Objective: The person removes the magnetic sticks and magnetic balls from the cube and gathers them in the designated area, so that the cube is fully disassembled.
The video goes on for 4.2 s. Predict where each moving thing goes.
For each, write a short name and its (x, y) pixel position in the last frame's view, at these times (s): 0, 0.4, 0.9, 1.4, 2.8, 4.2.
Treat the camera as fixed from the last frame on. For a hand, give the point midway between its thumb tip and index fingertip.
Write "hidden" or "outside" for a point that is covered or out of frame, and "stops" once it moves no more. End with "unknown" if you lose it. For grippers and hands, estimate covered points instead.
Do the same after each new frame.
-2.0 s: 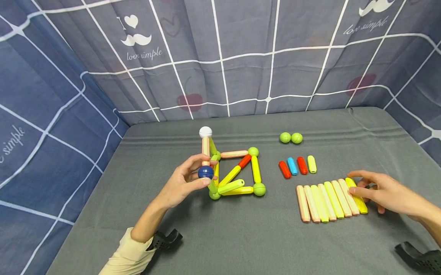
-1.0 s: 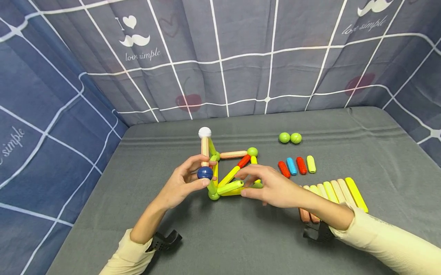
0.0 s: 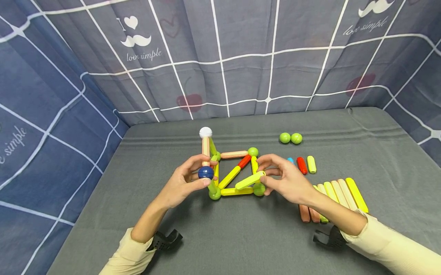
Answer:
long lime magnetic stick: (250, 180) (266, 182) (284, 185) (303, 185) (367, 193) (363, 193)
right hand: (257, 173) (269, 171) (283, 171) (300, 170) (358, 177) (309, 173)

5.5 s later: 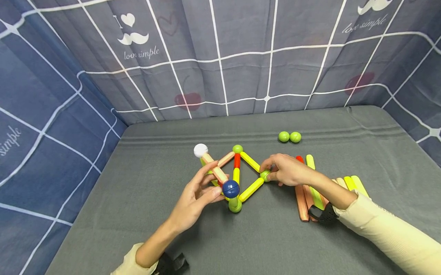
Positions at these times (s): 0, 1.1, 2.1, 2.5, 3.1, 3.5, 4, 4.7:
dark blue magnetic ball: (231, 189) (230, 188) (235, 186) (256, 178) (271, 171) (270, 176) (271, 175) (280, 172)
short red magnetic stick: hidden (220, 183) (223, 183) (240, 181) (253, 180) (254, 182) (254, 183) (265, 175)
long lime magnetic stick: (234, 201) (233, 201) (235, 200) (250, 197) (266, 190) (265, 193) (266, 192) (267, 188)
long peach magnetic stick: (215, 168) (215, 167) (216, 169) (228, 174) (242, 174) (240, 175) (241, 175) (236, 174)
long lime magnetic stick: hidden hidden (214, 177) (222, 182) (232, 188) stops
left hand: (219, 177) (195, 160) (194, 154) (200, 169) (213, 178) (213, 172) (215, 174) (211, 173)
right hand: (264, 178) (227, 194) (231, 192) (251, 184) (265, 176) (262, 181) (260, 180) (271, 176)

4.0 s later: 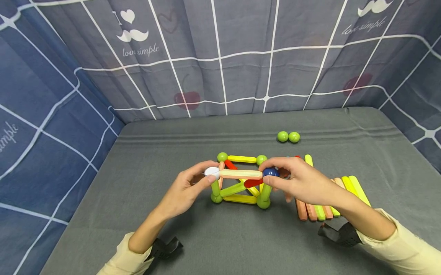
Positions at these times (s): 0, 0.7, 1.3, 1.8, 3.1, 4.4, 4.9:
dark blue magnetic ball: (271, 174) (280, 172) (312, 159) (330, 157) (325, 158) (307, 137) (307, 138)
short red magnetic stick: (254, 183) (265, 174) (293, 156) (319, 156) (316, 163) stops
right hand: (260, 180) (272, 175) (304, 160) (321, 159) (318, 157) (306, 136) (310, 138)

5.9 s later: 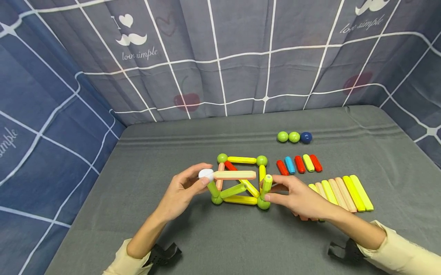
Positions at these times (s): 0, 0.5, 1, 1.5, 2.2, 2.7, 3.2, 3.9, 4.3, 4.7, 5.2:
long lime magnetic stick: (266, 187) (264, 186) (276, 183) (314, 177) (371, 185) (368, 191) stops
long peach magnetic stick: (235, 175) (235, 175) (235, 175) (235, 175) (235, 175) (235, 175) (235, 175) (235, 175) (236, 175) (237, 173) (249, 174)
right hand: (263, 194) (259, 191) (271, 188) (310, 171) (367, 174) (366, 181) (368, 178) (281, 176) (245, 181) (244, 177) (256, 173)

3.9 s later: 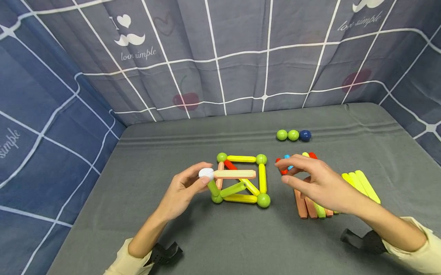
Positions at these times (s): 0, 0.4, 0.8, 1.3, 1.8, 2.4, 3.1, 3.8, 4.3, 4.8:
long peach magnetic stick: (235, 174) (234, 174) (235, 172) (248, 172) (267, 169) (316, 165) (373, 177) (376, 186) (375, 188) (374, 188)
right hand: (279, 174) (243, 179) (243, 176) (254, 171) (274, 165) (319, 154) (370, 162) (369, 172) (372, 174) (364, 169)

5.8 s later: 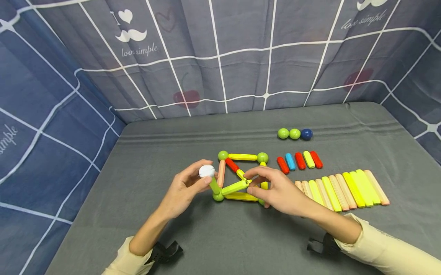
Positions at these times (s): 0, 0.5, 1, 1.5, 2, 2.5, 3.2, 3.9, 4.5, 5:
long lime magnetic stick: (235, 187) (236, 188) (244, 186) (262, 184) (294, 186) (324, 187) (377, 182) (387, 186) (384, 187) hidden
left hand: (210, 173) (211, 175) (210, 174) (210, 174) (210, 174) (210, 173) (211, 177) (213, 179) (212, 182) (213, 182)
right hand: (244, 187) (241, 190) (251, 187) (269, 172) (298, 172) (325, 174) (373, 165) (383, 170) (384, 168) (329, 162)

